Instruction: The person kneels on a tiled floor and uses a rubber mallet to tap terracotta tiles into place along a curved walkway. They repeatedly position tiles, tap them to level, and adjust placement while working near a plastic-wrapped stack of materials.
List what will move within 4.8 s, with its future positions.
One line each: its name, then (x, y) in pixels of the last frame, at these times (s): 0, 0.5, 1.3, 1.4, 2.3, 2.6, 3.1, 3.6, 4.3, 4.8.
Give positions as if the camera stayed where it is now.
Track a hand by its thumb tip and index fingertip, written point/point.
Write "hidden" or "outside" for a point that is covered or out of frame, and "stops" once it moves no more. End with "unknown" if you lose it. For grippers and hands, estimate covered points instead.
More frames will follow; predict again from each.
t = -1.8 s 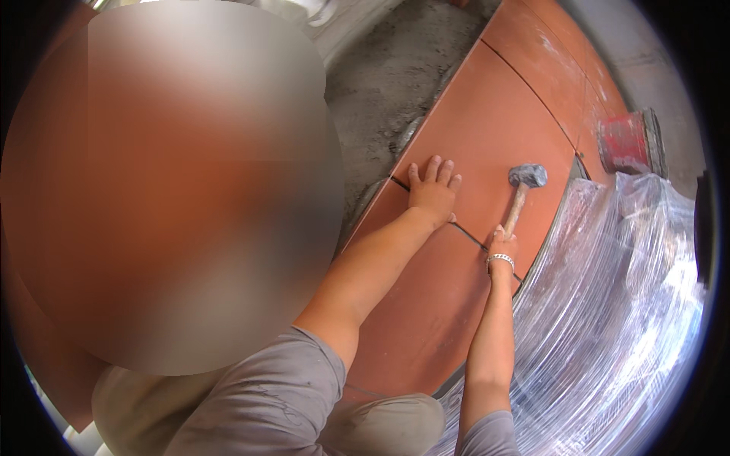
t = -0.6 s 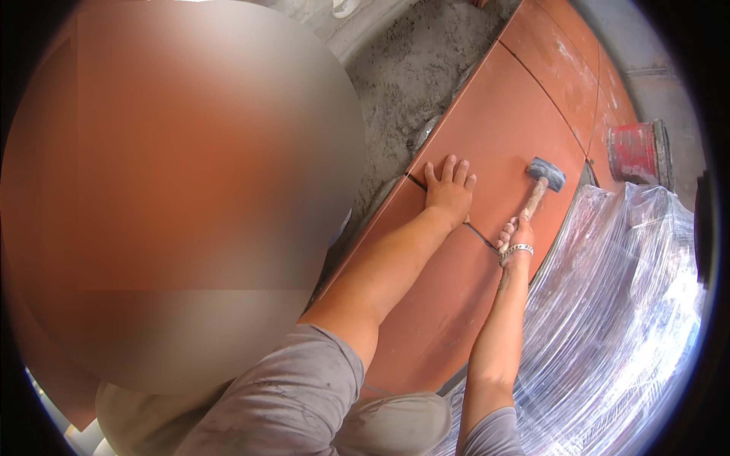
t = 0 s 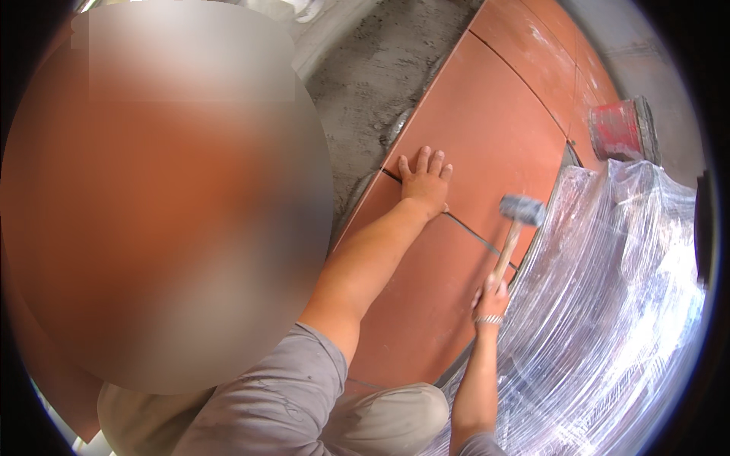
rubber mallet with wooden handle: (514, 230) (434, 309) (450, 323) stops
large square terracotta tile: (68, 353) (68, 353) (68, 353) (68, 353) (122, 284) (133, 266) (125, 235) (135, 258) (150, 282) (163, 293)
left hand: (445, 207)/(448, 166) (427, 197)/(434, 165) (448, 324)/(447, 304) (479, 330)/(483, 306) unknown
right hand: (490, 275)/(485, 284) (412, 348)/(427, 347) outside/(570, 453) (574, 451)/(583, 450) (572, 445)/(581, 443) (563, 449)/(576, 446) outside/(560, 453) unknown

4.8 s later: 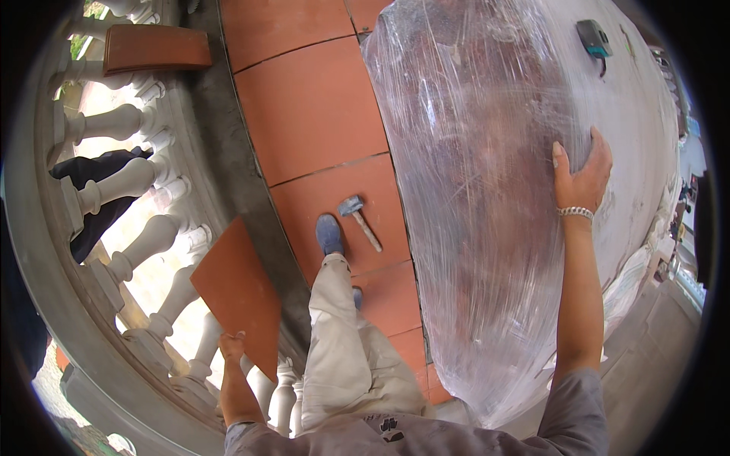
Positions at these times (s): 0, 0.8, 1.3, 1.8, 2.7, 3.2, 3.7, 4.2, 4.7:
large square terracotta tile: (242, 296) (300, 198) (362, 142) (374, 138) (388, 120) (384, 119) (386, 128) (381, 94) (330, 50)
left hand: (241, 333)/(238, 333) (289, 235)/(279, 246) (365, 148)/(356, 153) (381, 138)/(376, 144) (406, 136)/(399, 140) (407, 132)/(382, 144) (390, 128)/(365, 129) outside/(351, 6) outside/(176, 15)
right hand: (559, 145)/(596, 128) (545, 151)/(587, 128) (541, 158)/(588, 128) (540, 163)/(586, 131) (541, 166)/(588, 133) (536, 163)/(583, 133) (528, 160)/(572, 133) (523, 183)/(567, 153) (533, 191)/(560, 153)

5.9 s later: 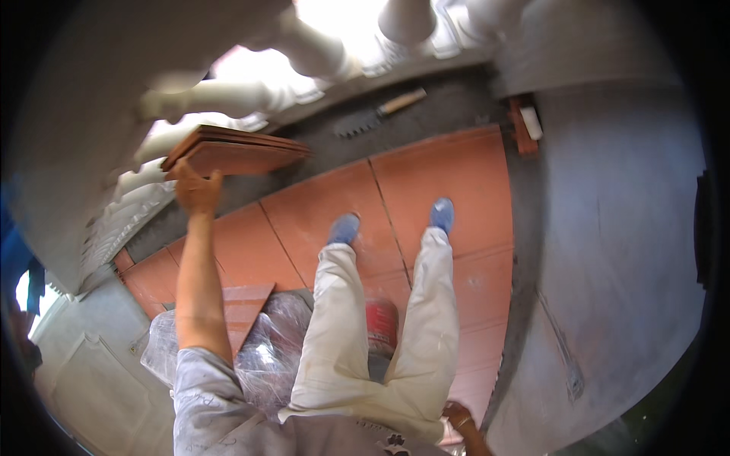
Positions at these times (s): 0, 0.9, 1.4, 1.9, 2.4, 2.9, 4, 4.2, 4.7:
narrow rectangular terracotta tile: (234, 157) (280, 194) (394, 137) (406, 123) (429, 216) (459, 200) (416, 123) (426, 116) (429, 112)
left hand: (213, 171)/(183, 156) (247, 229)/(235, 223) (349, 149)/(338, 145) (369, 126)/(360, 127) (450, 264)/(437, 218) (328, 254)/(293, 229) (407, 158)/(395, 143) (420, 146)/(410, 134) (427, 138)/(416, 128)
right hand: (440, 408)/(441, 402) (479, 380)/(478, 376) (481, 376)/(478, 374) (476, 375)/(471, 374) (475, 249)/(501, 200) (481, 242)/(474, 238) (476, 291)/(475, 289) (473, 297)/(472, 297) (470, 301)/(470, 301)

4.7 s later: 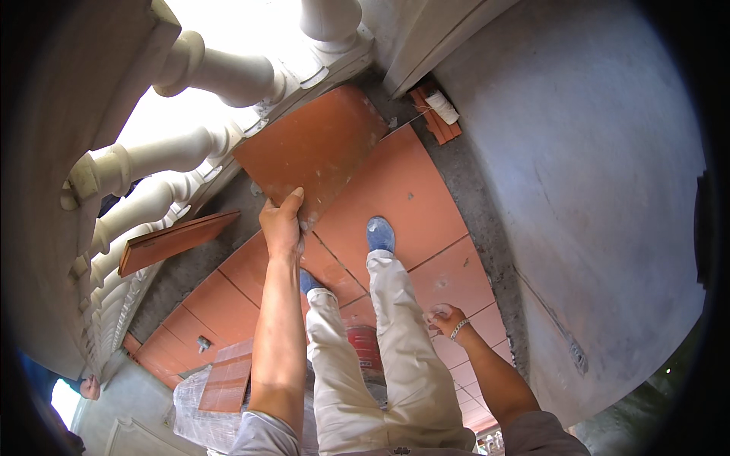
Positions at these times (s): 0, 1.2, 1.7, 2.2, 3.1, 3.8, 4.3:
left hand: (299, 191)/(292, 181) (264, 194)/(265, 191) (260, 200)/(260, 204) (261, 196)/(264, 198) (259, 196)/(261, 200) (259, 196)/(261, 201) (260, 195)/(262, 195)
right hand: (427, 316)/(430, 313) (413, 321)/(413, 316) (329, 328)/(330, 321) (311, 331)/(314, 324) (304, 325)/(305, 322) stops

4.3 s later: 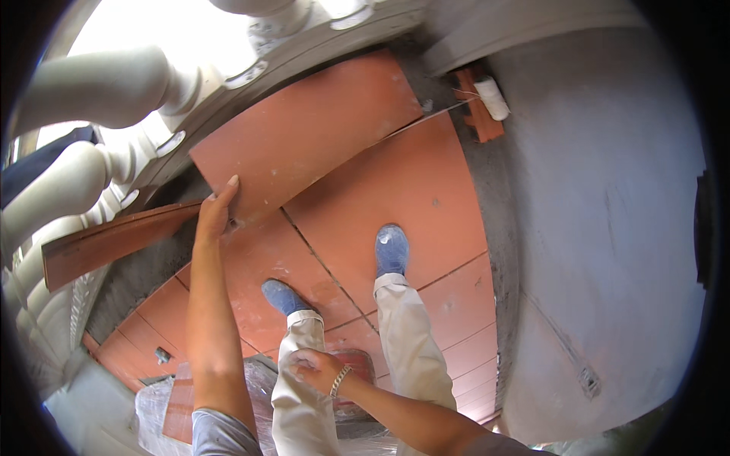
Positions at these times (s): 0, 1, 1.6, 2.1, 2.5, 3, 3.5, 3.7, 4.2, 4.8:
narrow rectangular terracotta tile: (306, 133) (283, 219) (316, 261) (402, 44) (412, 23) (388, 2) outside outside (368, 14) (368, 14)
left hand: (236, 181)/(239, 183) (245, 415)/(224, 352) (297, 432)/(285, 383) (446, 30)/(393, 36) outside/(387, 5) outside outside (401, 17)/outside (302, 433)/(286, 426) outside/(357, 454)
right hand: (292, 368)/(289, 361) (350, 352)/(352, 341) (516, 267)/(520, 260) (464, 365)/(463, 364) (479, 380)/(476, 376) (493, 371)/(488, 370) (516, 359)/(514, 359) (520, 353)/(517, 352) (565, 298)/(561, 297) (599, 272)/(597, 269)

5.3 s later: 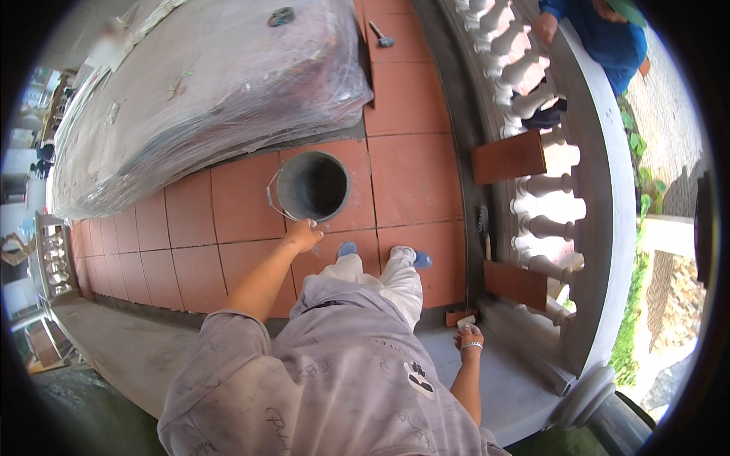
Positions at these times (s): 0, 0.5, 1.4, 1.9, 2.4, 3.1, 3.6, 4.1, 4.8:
left hand: (320, 234)/(311, 224) (276, 255)/(270, 252) (279, 289)/(276, 289) (266, 275)/(267, 278) (269, 269)/(269, 272) (268, 281)/(264, 275) (264, 247)/(261, 240) (291, 242)/(286, 233) (300, 351)/(293, 352)
right hand: (465, 325)/(464, 324) (463, 280)/(460, 280) (431, 228)/(430, 227) (447, 246)/(447, 249) (448, 259)/(448, 262) (432, 274)/(434, 273) (430, 321)/(431, 322) (446, 318)/(447, 321) (529, 173)/(541, 171)

